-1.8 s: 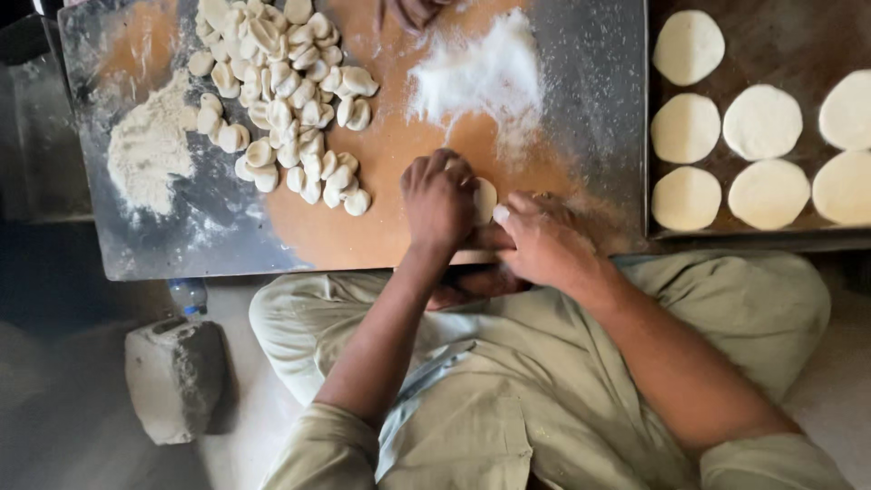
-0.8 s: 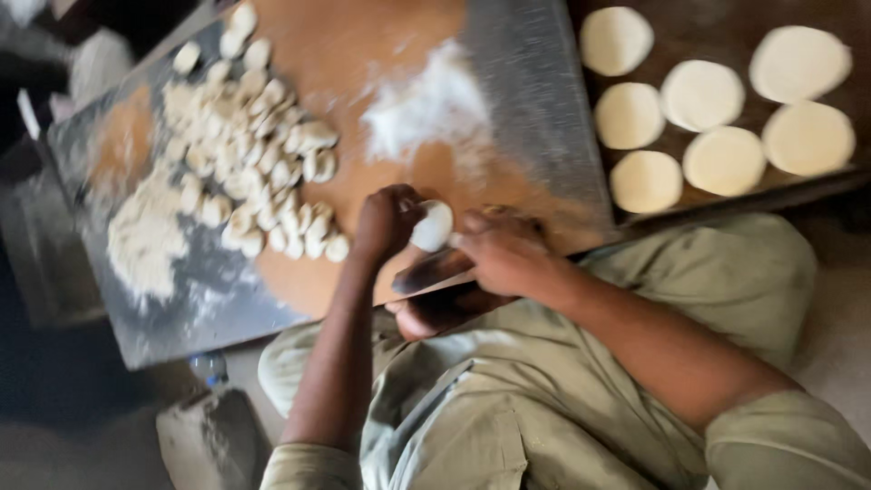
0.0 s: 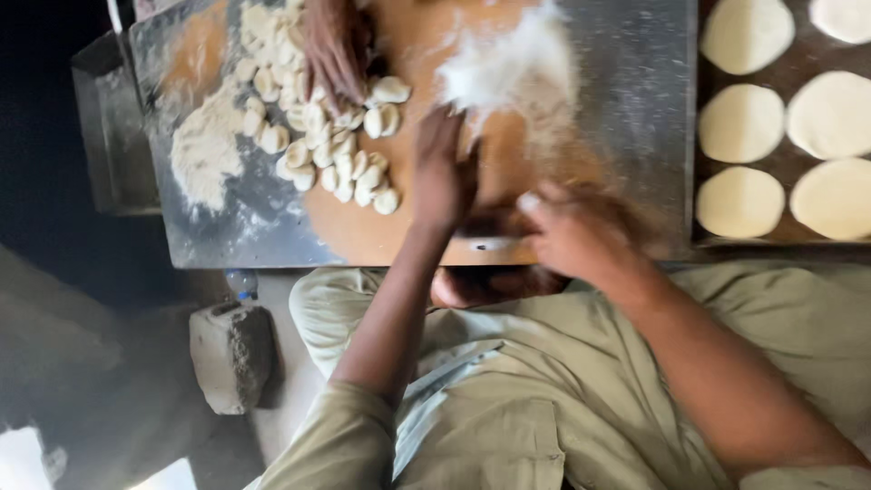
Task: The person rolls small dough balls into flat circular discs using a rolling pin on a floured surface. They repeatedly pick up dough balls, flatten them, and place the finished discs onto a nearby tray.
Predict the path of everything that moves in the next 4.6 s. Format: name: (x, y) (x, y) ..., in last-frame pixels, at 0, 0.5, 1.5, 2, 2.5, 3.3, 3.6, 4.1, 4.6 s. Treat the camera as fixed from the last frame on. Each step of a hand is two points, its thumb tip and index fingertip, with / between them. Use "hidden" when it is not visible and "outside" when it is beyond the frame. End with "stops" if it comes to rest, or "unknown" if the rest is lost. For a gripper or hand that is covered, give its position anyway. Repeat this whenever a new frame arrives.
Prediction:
wooden rolling pin: (506, 222) (511, 168) (516, 243) (512, 224) (489, 237) (499, 251) (504, 258) (518, 261) (497, 221)
dough piece: hidden (334, 174) (493, 204) (493, 204) (472, 198) (483, 203) outside outside outside
left hand: (478, 138)/(462, 108) (345, 161)/(341, 152) (496, 234)/(483, 176) (474, 179)/(466, 148) (450, 185)/(441, 182) (474, 188)/(469, 176) outside (689, 145)/(713, 106) (484, 221)/(470, 195)
right hand: (527, 229)/(524, 196) (528, 198)/(539, 152) (524, 261)/(525, 224) (531, 242)/(534, 201) (509, 255)/(511, 223) (529, 253)/(519, 228) (531, 251)/(526, 235) (541, 244)/(525, 228) (560, 181)/(565, 173)

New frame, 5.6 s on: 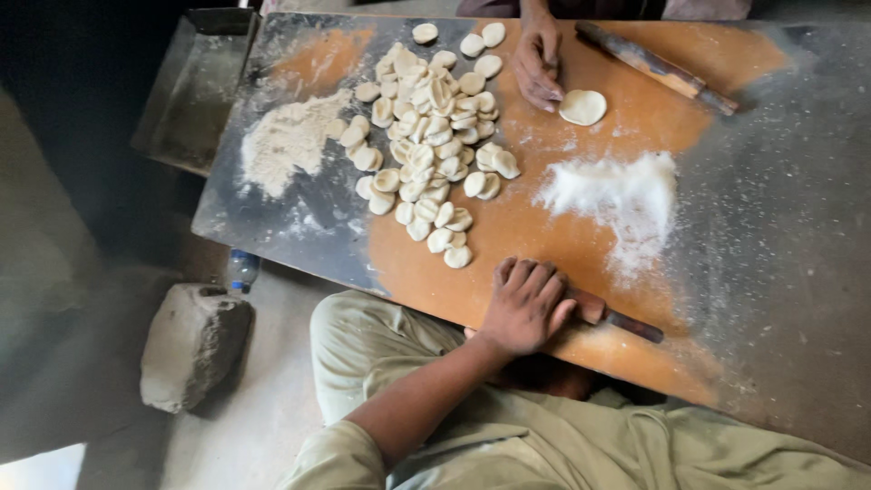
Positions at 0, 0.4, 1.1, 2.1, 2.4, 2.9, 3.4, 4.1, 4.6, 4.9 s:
wooden rolling pin: (585, 305) (573, 307) (593, 301) (573, 286) (640, 199) (575, 341) (587, 333) (605, 284) (582, 337) (580, 293)
dough piece: hidden hidden (451, 239) (451, 239) (451, 247) (498, 248) (532, 263) (584, 287) (593, 290) (575, 283)
left hand: (573, 305)/(564, 278) (570, 314)/(557, 295) (582, 302)/(576, 275) (463, 254)/(458, 226) (464, 249)/(456, 236) (510, 242)/(519, 234) (581, 280)/(595, 248) (598, 195)/(588, 162) (574, 267)/(574, 265) (561, 230)/(552, 229)

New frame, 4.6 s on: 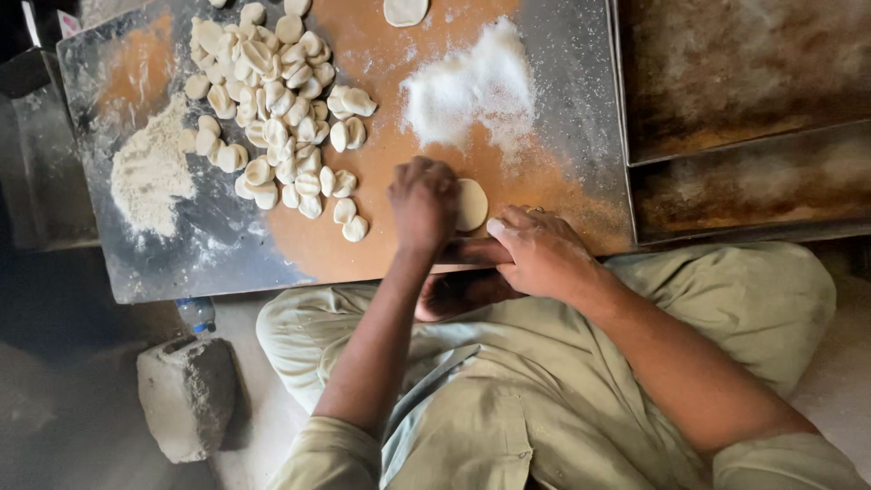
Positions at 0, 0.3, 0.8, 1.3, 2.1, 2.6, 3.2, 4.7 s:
wooden rolling pin: (479, 252) (461, 211) (468, 248) (464, 251) (467, 217) (479, 261) (471, 267) (466, 252)
dough piece: (465, 204) (444, 205) (454, 207) (660, 122) stops
dough piece: hidden hidden hidden hidden (326, 221) (384, 228) (456, 238) (451, 223)
left hand: (449, 187)/(449, 185) (424, 155)/(415, 158) (438, 208)/(437, 186) (677, 175)/(673, 144) (334, 226)/(337, 207) (460, 212)/(448, 169) (446, 248)/(431, 196) (427, 228)/(435, 210)
right hand: (507, 267)/(496, 231) (474, 230)/(485, 204) (484, 258)/(484, 230) (501, 261)/(493, 231) (483, 236)/(482, 196) (509, 260)/(489, 231) (485, 276)/(483, 236) (485, 269)/(483, 240)

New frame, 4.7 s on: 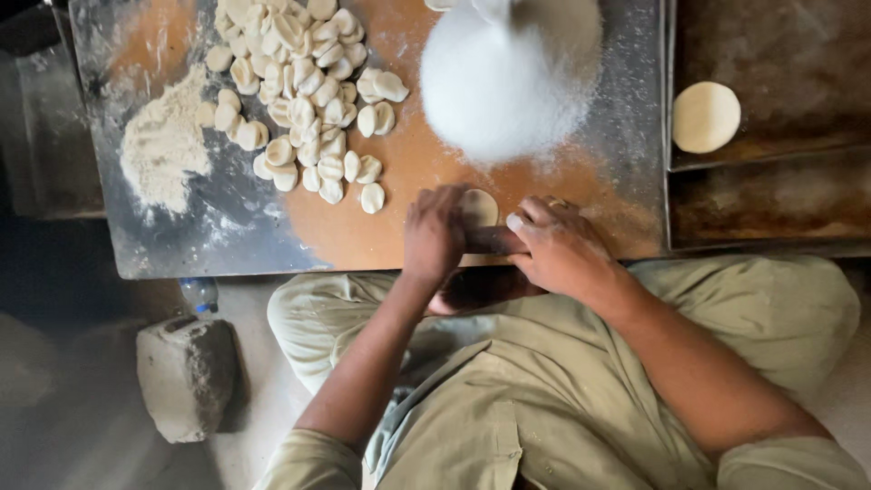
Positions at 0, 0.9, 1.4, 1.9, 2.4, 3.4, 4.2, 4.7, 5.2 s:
wooden rolling pin: (493, 241) (555, 165) (518, 218) (496, 243) (499, 267) (501, 222) (490, 214) (515, 260) (509, 249)
dough piece: (475, 211) (789, 109) stops
dough piece: (372, 197) (372, 197) (363, 188) (371, 188) (405, 194) (481, 208) (481, 208) (538, 145) (868, 104)
left hand: (452, 214)/(462, 196) (579, 305)/(579, 242) (388, 193)/(348, 161) (378, 192)/(383, 179) (478, 206)/(486, 170) (462, 181)/(449, 153) (453, 147)/(448, 139) (572, 153)/(569, 146) (728, 189)/(733, 143)
right hand: (512, 259)/(512, 229) (574, 186)/(593, 153) (539, 237)/(544, 200) (518, 257)/(517, 219) (532, 271)/(518, 234) (518, 243)/(530, 214) (497, 233)/(513, 207) (528, 269)/(523, 235) (515, 260)/(518, 236)

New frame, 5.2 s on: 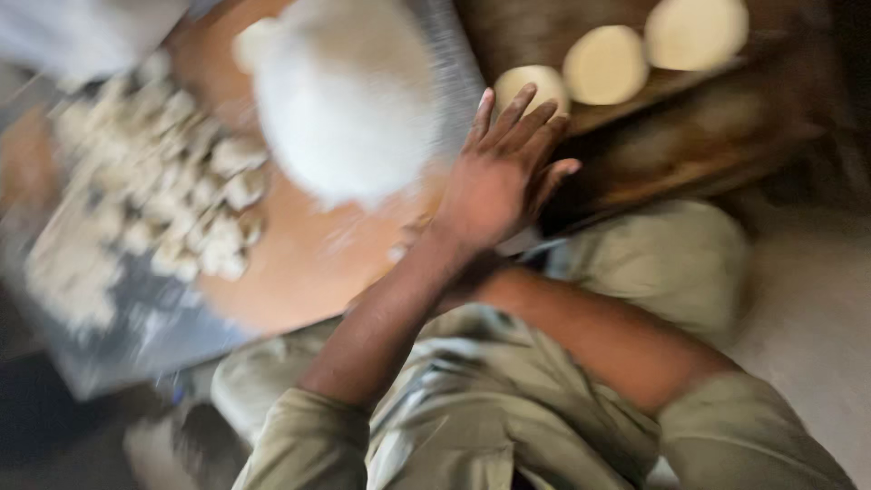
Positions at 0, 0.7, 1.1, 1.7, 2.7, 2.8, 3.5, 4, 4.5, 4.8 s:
wooden rolling pin: (397, 276) (377, 217) (385, 299) (394, 283) (366, 255) (364, 241) (397, 288) (383, 279) (365, 256) (380, 295)
dough piece: hidden (196, 249) (254, 250) (347, 251) (349, 261) (349, 261) (457, 76) (496, 34) stops
dough piece: (245, 232) (245, 232) (245, 232) (245, 232) (245, 232) (245, 232) (245, 232) (255, 235) (266, 238) (283, 242)
left hand: (563, 167)/(554, 121) (210, 243)/(202, 235) (345, 244)/(340, 215) (386, 272)/(354, 225) (320, 210)/(312, 203) (306, 189)/(295, 177) (434, 113)/(436, 103) (274, 208)/(226, 194) (277, 238)/(280, 220) (349, 227)/(334, 197)
right hand: (406, 286)/(405, 260) (408, 240)/(395, 199) (414, 297)/(389, 274) (407, 300)/(389, 267) (381, 270)/(380, 236) (369, 256)/(375, 221) (418, 303)/(398, 259) (405, 272)/(393, 251) (395, 269)/(380, 234) (409, 282)/(386, 264)

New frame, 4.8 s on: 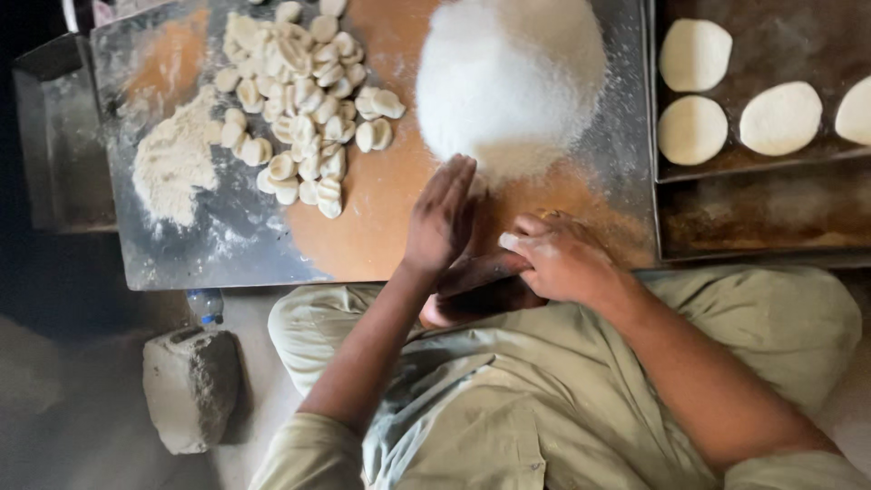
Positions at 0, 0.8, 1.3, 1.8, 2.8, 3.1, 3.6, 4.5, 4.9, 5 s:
wooden rolling pin: (490, 269) (488, 208) (496, 259) (485, 222) (485, 252) (485, 262) (489, 225) (509, 271) (495, 213) (492, 239)
dough piece: (403, 195) (471, 218) (477, 220) (772, 55) stops
dough piece: hidden (365, 136) (365, 136) (365, 136) (365, 136) (356, 160) (340, 202) (475, 223) (477, 214) (477, 214)
dough piece: hidden (379, 133) (379, 133) (379, 133) (379, 133) (380, 129) (399, 198) stops
left hand: (477, 198)/(473, 166) (449, 133)/(423, 103) (470, 203)/(468, 199) (453, 148)/(449, 149) (716, 151)/(723, 96) (406, 121)/(373, 97) (361, 204)/(364, 190) (496, 254)/(479, 205) (451, 160)/(430, 122) (460, 195)/(450, 160)
right hand: (522, 265)/(506, 241) (498, 225)/(514, 197) (517, 270)/(520, 248) (485, 239)/(505, 219) (513, 267)/(508, 245) (512, 265)/(503, 238) (518, 249)/(515, 214) (515, 279)/(516, 250) (500, 233)/(514, 198) (511, 252)/(515, 220)

